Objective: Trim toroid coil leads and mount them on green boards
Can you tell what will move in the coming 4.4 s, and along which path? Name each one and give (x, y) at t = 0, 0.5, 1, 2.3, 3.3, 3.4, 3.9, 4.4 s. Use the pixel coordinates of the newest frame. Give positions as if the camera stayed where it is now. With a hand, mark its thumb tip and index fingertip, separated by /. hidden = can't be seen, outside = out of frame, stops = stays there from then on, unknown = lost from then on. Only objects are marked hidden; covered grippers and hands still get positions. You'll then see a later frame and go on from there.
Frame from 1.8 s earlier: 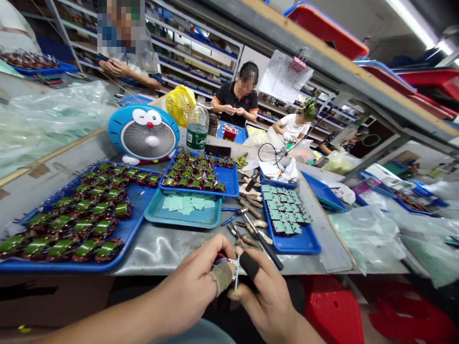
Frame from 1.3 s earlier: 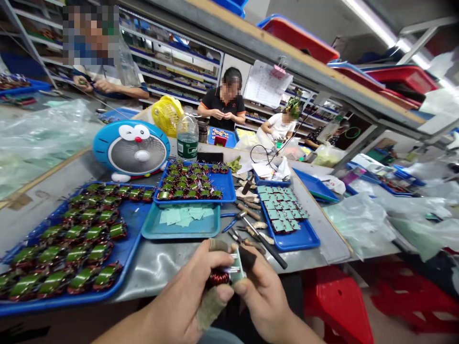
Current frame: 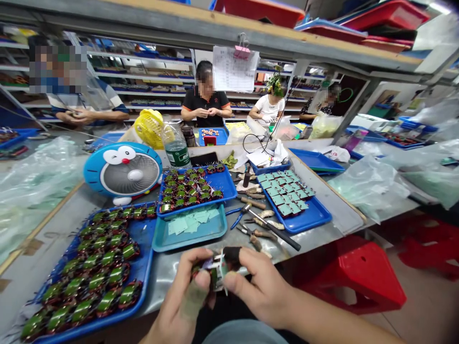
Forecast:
copper-wound toroid coil: (206, 272) (209, 276) (221, 282) (226, 283) (200, 273) (198, 273) (203, 267) (207, 261)
small green board: (223, 271) (231, 267) (243, 269) (244, 268) (215, 276) (213, 275) (215, 269) (220, 260)
left hand: (201, 266)/(210, 256) (216, 288)/(214, 252) (232, 297)/(238, 263) (236, 292)/(246, 282) (200, 266)/(215, 257) (199, 266)/(214, 257) (203, 264)/(215, 250) (209, 255)/(218, 249)
right hand: (224, 283)/(219, 264) (235, 286)/(221, 248) (255, 288)/(238, 250) (251, 294)/(240, 252) (206, 305)/(203, 258) (206, 303)/(201, 259) (209, 288)/(207, 249) (212, 289)/(210, 257)

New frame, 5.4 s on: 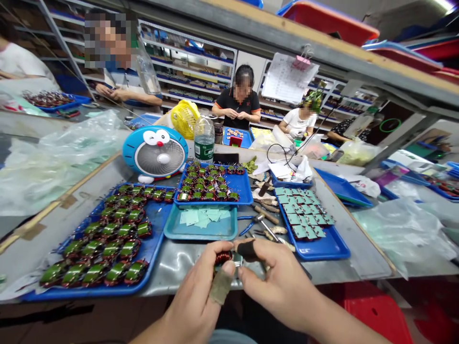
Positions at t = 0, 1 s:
copper-wound toroid coil: (223, 262) (206, 265)
small green board: (240, 263) (221, 269)
left hand: (229, 265)/(236, 248) (212, 257)/(216, 248)
right hand: (239, 268)/(232, 268) (216, 298)/(214, 257)

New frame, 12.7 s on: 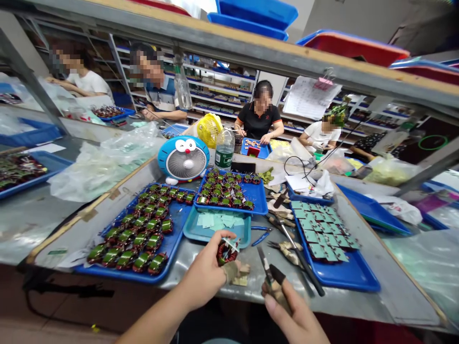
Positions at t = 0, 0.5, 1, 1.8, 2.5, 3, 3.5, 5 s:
copper-wound toroid coil: (226, 253) (226, 266) (227, 286) (233, 295) (227, 321) (230, 320) (219, 309) (232, 269)
small green board: (231, 246) (233, 261) (235, 284) (240, 295) (236, 321) (238, 320) (228, 309) (241, 261)
flat-nose pliers with taped handles: (273, 283) (264, 299) (257, 320) (274, 330) outside outside hidden (310, 310)
left hand: (243, 263)/(235, 241) (249, 290)/(236, 253) (241, 308)/(245, 284) (239, 316)/(249, 294) outside/(241, 326) (236, 339)/(250, 321) (221, 314)/(225, 297) (248, 284)/(242, 247)
right hand: (269, 293)/(266, 275) (266, 314)/(261, 279) outside/(270, 337) outside outside outside/(262, 332) unknown

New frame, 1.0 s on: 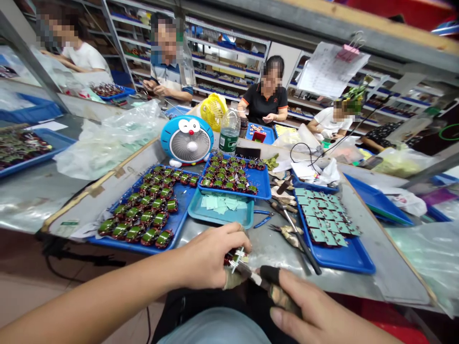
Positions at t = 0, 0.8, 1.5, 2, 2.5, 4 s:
copper-wound toroid coil: (230, 260) (236, 268) (230, 289) (232, 289) (223, 279) (235, 246)
small green board: (237, 259) (243, 268) (239, 290) (240, 289) (230, 280) (243, 239)
flat-nose pliers with taped handles: (269, 287) (282, 297) (285, 319) (302, 312) hidden (327, 280)
left hand: (243, 280)/(247, 259) (241, 286)/(251, 268) (231, 311)/(243, 294) (238, 305)/(252, 291) (225, 284)/(228, 269) (250, 260)/(245, 227)
right hand: (273, 314)/(269, 305) (278, 333)/(264, 312) outside/(277, 338) (281, 341)/(262, 300) unknown

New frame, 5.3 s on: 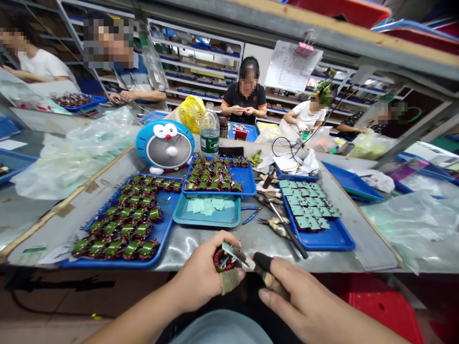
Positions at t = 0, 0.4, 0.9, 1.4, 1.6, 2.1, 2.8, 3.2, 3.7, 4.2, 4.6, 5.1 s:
copper-wound toroid coil: (224, 260) (224, 276) (231, 270) (236, 267) (235, 265) (238, 261) (236, 263) (237, 282) (227, 247) (213, 248) (208, 238) (212, 249)
small green board: (232, 253) (233, 272) (240, 266) (245, 263) (244, 261) (245, 252) (243, 252) (244, 274) (232, 238) (221, 242) (217, 234) (219, 246)
flat-nose pliers with taped handles: (264, 275) (273, 286) (277, 285) (279, 284) (281, 279) (282, 275) (282, 279) (296, 273) (272, 267) (266, 250) stops
wire cutters with taped handles: (271, 202) (271, 202) (271, 202) (271, 202) (271, 202) (271, 202) (271, 202) (271, 202) (271, 202) (271, 202) (272, 210) (262, 262)
left hand: (246, 276)/(238, 252) (244, 291)/(239, 274) (254, 288)/(248, 274) (265, 281)/(251, 270) (264, 279)/(252, 266) (261, 277)/(248, 255) (260, 277)/(248, 256) (261, 305)/(244, 278) (252, 263)/(237, 242) (231, 260)/(220, 233) (225, 246)/(219, 228) (227, 255)/(228, 242)
right hand: (268, 293)/(271, 297) (291, 298)/(289, 307) (297, 299)/(289, 304) (294, 302)/(287, 301) (298, 296)/(294, 299) (283, 294)/(282, 291) (280, 300)/(273, 293) (278, 282)/(273, 261) (263, 275)/(261, 264) (265, 229)/(265, 225) (271, 205)/(273, 204) (259, 275)/(250, 262)

